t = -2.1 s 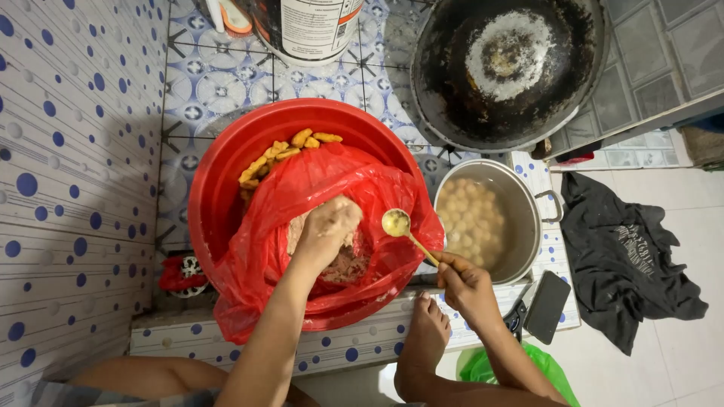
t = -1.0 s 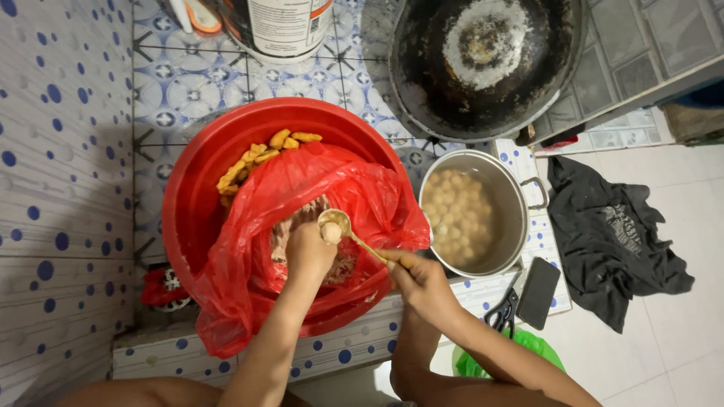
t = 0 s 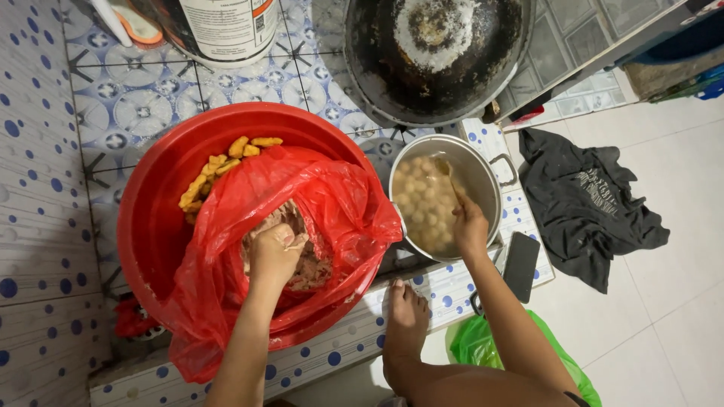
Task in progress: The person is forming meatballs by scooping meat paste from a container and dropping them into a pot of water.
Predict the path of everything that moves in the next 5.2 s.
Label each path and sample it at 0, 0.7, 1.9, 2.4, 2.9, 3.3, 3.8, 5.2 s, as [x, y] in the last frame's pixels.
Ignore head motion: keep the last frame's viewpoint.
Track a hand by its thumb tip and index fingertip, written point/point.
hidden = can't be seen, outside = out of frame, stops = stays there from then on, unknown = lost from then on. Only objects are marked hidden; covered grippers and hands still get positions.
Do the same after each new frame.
gold metal spoon: [450, 181] [344, 268] [352, 242] [354, 241] [354, 240] [354, 238] [357, 220] [449, 193]
handful of meat paste: [286, 236] [312, 241] [284, 231] [289, 238] [287, 227] [288, 237] [298, 231] [296, 240]
meatball: hidden hidden hidden [279, 231] [281, 227] [284, 224] hidden [437, 181]
left hand: [303, 238]/[291, 249] [319, 244]/[332, 217] [287, 220]/[295, 234] [303, 224]/[293, 242] [312, 228]/[303, 217] [320, 227]/[293, 241] [324, 237]/[318, 230] [305, 243]/[302, 249]
right hand: [459, 208]/[458, 195] [374, 267]/[365, 267] [392, 264]/[383, 258] [394, 264]/[384, 258] [394, 263]/[384, 258] [394, 262]/[384, 256] [398, 252]/[386, 242] [464, 219]/[460, 212]

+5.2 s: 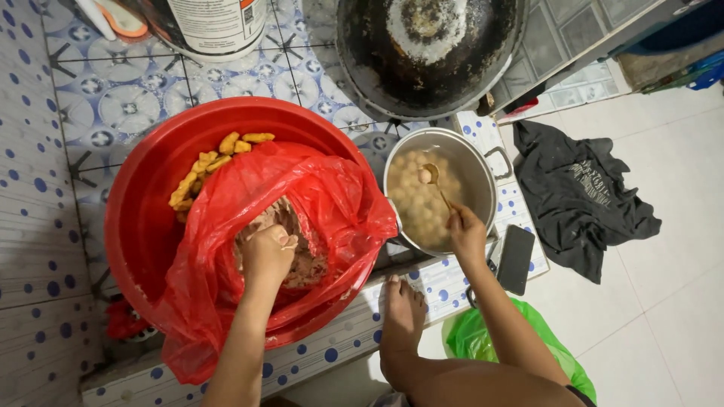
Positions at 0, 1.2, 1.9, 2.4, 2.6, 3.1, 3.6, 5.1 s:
gold metal spoon: [438, 188] [460, 192] [457, 192] [439, 188] [395, 206] [360, 246] stops
handful of meat paste: [283, 239] hidden [292, 256] [284, 236] [265, 233] [262, 238] [281, 234] [282, 256]
left hand: [292, 241]/[289, 248] [296, 241]/[290, 235] [301, 260]/[298, 259] [286, 226]/[285, 244] [276, 226]/[266, 212] [272, 223]/[264, 215] [292, 228]/[300, 230] [295, 240]/[286, 238]
right hand: [453, 213]/[448, 207] [482, 218]/[475, 211] [480, 219]/[473, 211] [464, 216]/[457, 208] [430, 235]/[422, 238] [402, 272]/[390, 262] stops

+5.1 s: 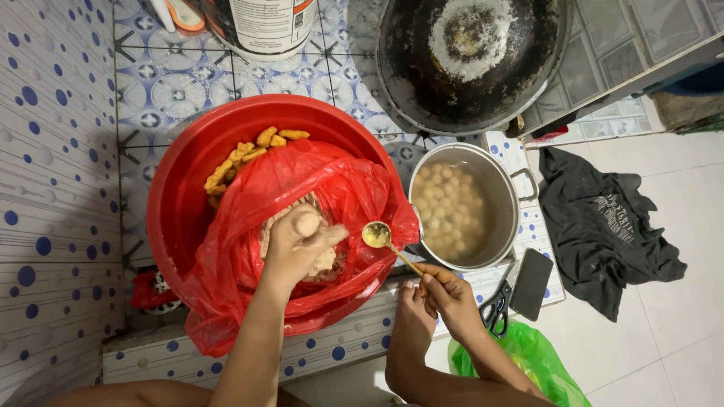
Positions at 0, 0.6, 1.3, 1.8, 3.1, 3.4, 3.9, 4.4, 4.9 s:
gold metal spoon: [391, 248] [392, 247] [391, 248] [397, 225] [422, 207] [487, 216] [442, 206] [366, 257] [369, 264]
handful of meat paste: [317, 246] [319, 247] [319, 248] [321, 234] [310, 233] [309, 232] [314, 240] [322, 227] [295, 225]
meatball: [305, 224] [305, 227] [304, 228] hidden [403, 191] [477, 207] hidden hidden hidden
left hand: [330, 234]/[322, 230] [331, 231]/[324, 231] [330, 233]/[325, 230] [348, 231]/[345, 216] [320, 235]/[319, 238] [321, 236]/[317, 243] [334, 227]/[320, 238] [358, 233]/[346, 215] [314, 216]/[300, 209]
right hand: [427, 279]/[414, 268] [428, 279]/[415, 268] [427, 279]/[414, 268] [436, 260]/[425, 247] [452, 235]/[447, 241] [502, 242]/[498, 233] [474, 234]/[466, 236] [393, 268]/[382, 267] [408, 282]/[397, 280]

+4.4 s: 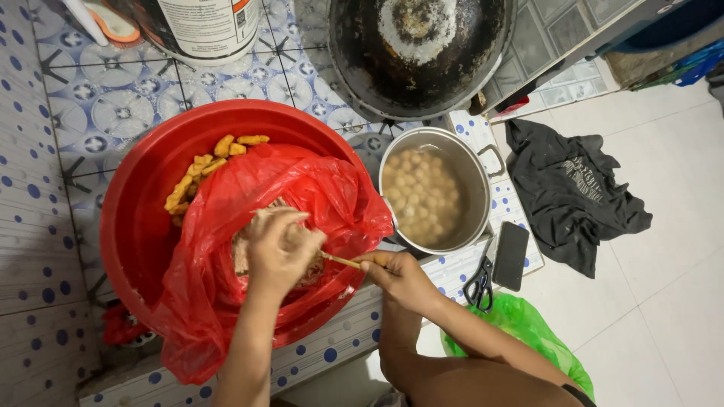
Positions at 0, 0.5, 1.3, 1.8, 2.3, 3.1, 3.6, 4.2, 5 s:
gold metal spoon: [335, 259] [340, 265] [341, 266] [341, 264] [342, 264] [342, 265] [342, 265] [345, 219] [304, 239]
handful of meat paste: [285, 234] [259, 234] [267, 238] [257, 238] [271, 247] [274, 246] [272, 237] [273, 236] [279, 248]
meatball: hidden hidden hidden hidden [253, 234] [260, 235] hidden hidden [283, 235]
left hand: [324, 235]/[309, 218] [278, 222]/[263, 218] [289, 225]/[279, 223] [247, 217]/[267, 236] [285, 231]/[274, 231] [292, 235]/[280, 235] [296, 233]/[286, 222] [298, 232]/[292, 220] [304, 237]/[300, 238]
right hand: [363, 266]/[352, 267] [381, 278]/[371, 277] [381, 281]/[370, 279] [385, 280]/[372, 277] [384, 280]/[372, 279] [384, 281]/[372, 279] [384, 281]/[373, 279] [391, 247]/[378, 238] [352, 267]/[335, 257]

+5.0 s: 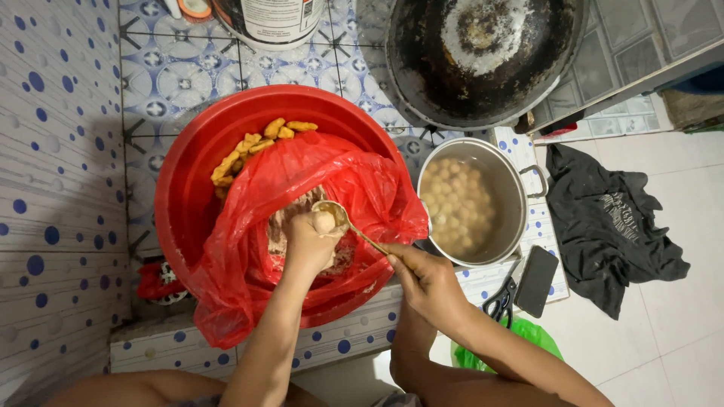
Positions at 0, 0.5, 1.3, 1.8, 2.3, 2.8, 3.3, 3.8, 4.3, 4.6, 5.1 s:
gold metal spoon: [351, 227] [436, 212] [451, 210] [383, 257] [374, 270] [386, 248] stops
handful of meat paste: [318, 234] [322, 229] [328, 231] [343, 220] [312, 220] [315, 218] [327, 233] stops
meatball: [324, 223] [415, 197] hidden hidden hidden hidden hidden hidden hidden hidden hidden
left hand: [343, 228]/[339, 228] [335, 230]/[328, 230] [352, 217]/[333, 230] [381, 238]/[372, 219] [325, 203]/[312, 206] [307, 195]/[324, 218] [337, 221]/[330, 226] [351, 227]/[342, 214] [358, 228]/[328, 233] [349, 226]/[341, 215] [336, 215]/[337, 226]
right hand: [393, 261]/[378, 248] [467, 239]/[460, 242] [477, 241]/[473, 228] [410, 262]/[399, 267] [411, 282]/[401, 288] [423, 270]/[410, 267] stops

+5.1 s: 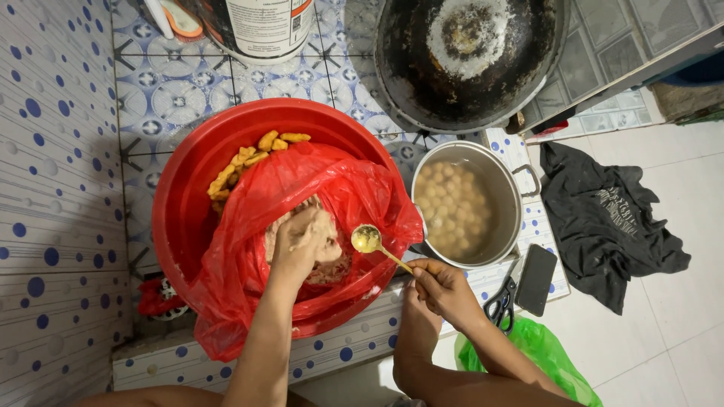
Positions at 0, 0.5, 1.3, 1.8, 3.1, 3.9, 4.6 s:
gold metal spoon: [381, 249] [383, 249] [353, 221] [352, 240] [380, 257] [370, 261] [381, 247]
handful of meat paste: [319, 234] [324, 243] [335, 249] [333, 259] [339, 246] [297, 231] [309, 225]
meatball: [312, 226] [310, 227] [322, 232] [329, 235] hidden hidden hidden
left hand: [329, 221]/[331, 233] [339, 238]/[332, 234] [348, 244]/[338, 240] [345, 245]/[341, 242] [365, 241]/[349, 239] [293, 213]/[295, 219] [303, 201]/[320, 222]
right hand: [421, 270]/[409, 267] [421, 269]/[410, 265] [398, 257]/[385, 242] [388, 264]/[374, 258] [413, 274]/[404, 270] [408, 279]/[396, 275] [423, 272]/[410, 266]

